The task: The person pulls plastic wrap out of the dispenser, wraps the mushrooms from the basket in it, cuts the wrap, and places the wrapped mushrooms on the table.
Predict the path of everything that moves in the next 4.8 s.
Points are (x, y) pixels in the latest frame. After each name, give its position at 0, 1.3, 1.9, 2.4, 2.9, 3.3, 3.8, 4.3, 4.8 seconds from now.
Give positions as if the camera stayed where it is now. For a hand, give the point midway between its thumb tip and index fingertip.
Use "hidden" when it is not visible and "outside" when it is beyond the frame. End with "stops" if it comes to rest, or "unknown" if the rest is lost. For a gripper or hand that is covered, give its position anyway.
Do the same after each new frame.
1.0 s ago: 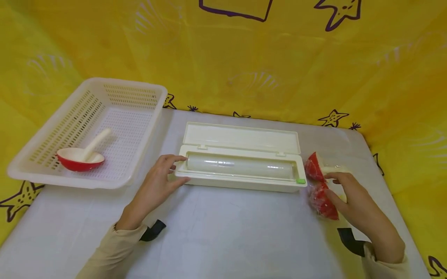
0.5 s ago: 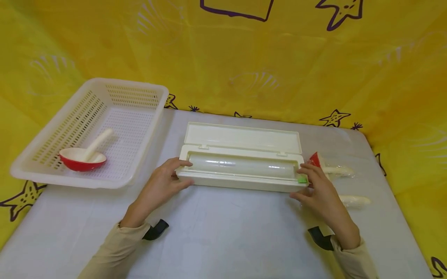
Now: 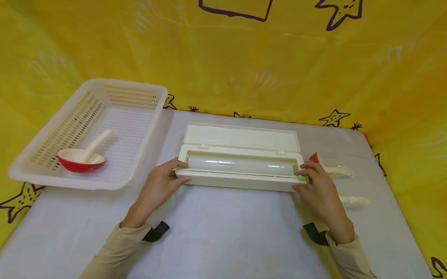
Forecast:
white plastic wrap dispenser: (242, 164) (239, 135) stops
left hand: (185, 176) (189, 142) (198, 132) (202, 137) (202, 130) (208, 137) (204, 140) (225, 138) (246, 139)
right hand: (294, 182) (284, 148) (275, 141) (272, 143) (272, 138) (272, 137) stops

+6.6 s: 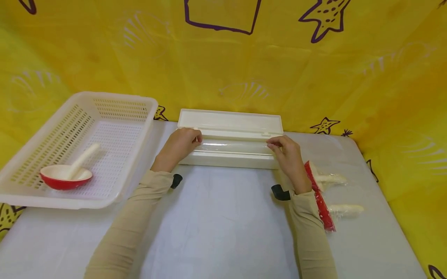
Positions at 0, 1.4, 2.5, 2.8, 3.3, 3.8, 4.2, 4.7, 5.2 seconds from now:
left hand: (196, 142) (198, 139) (195, 135) (194, 137) (185, 134) (184, 130) (183, 127) stops
right hand: (267, 144) (273, 139) (272, 140) (272, 141) (274, 141) (277, 137) (279, 135) (283, 133) (286, 133)

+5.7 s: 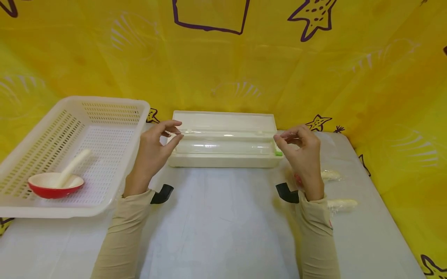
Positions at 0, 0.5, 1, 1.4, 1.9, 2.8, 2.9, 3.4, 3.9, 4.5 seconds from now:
clear plastic wrap sheet: (228, 138) (231, 137) (231, 137) (231, 136) (230, 137) (229, 123) (228, 123) (227, 117) (228, 106) (228, 113)
left hand: (177, 130) (177, 134) (178, 133) (176, 132) (176, 130) (174, 107) (175, 106) (173, 95) (168, 79) (158, 81)
right hand: (278, 137) (282, 131) (283, 130) (284, 130) (284, 128) (283, 104) (283, 102) (283, 95) (291, 75) (304, 78)

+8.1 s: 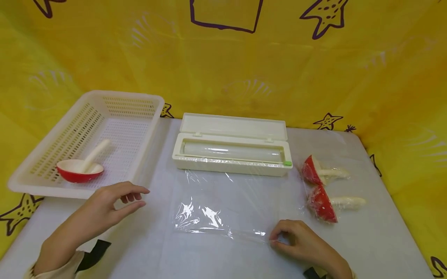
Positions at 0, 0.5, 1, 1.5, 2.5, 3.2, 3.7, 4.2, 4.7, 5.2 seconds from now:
red-capped mushroom: (84, 167) (84, 167) (87, 165) (94, 167) (108, 150) (172, 167) (211, 186) (218, 189) stops
left hand: (141, 204) (109, 180) (85, 175) (83, 177) (95, 167) (155, 189) (197, 204) (210, 204) (206, 196) (189, 202)
right hand: (270, 246) (270, 246) (271, 246) (271, 246) (270, 246) (269, 245) (269, 241) (268, 237) stops

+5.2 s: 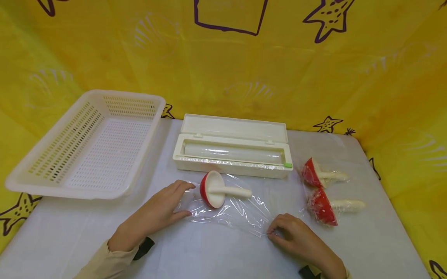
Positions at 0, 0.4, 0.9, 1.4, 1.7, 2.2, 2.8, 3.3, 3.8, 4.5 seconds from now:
clear plastic wrap sheet: (229, 205) (228, 205) (228, 203) (230, 194) (230, 190) (230, 182) (229, 184) (229, 186) (229, 189) (226, 186)
left hand: (189, 203) (179, 223) (176, 213) (177, 196) (180, 184) (187, 170) (196, 170) (193, 174) (205, 177) (201, 178)
right hand: (267, 239) (266, 239) (269, 235) (273, 215) (273, 200) (266, 181) (255, 181) (247, 187) (242, 189) (237, 189)

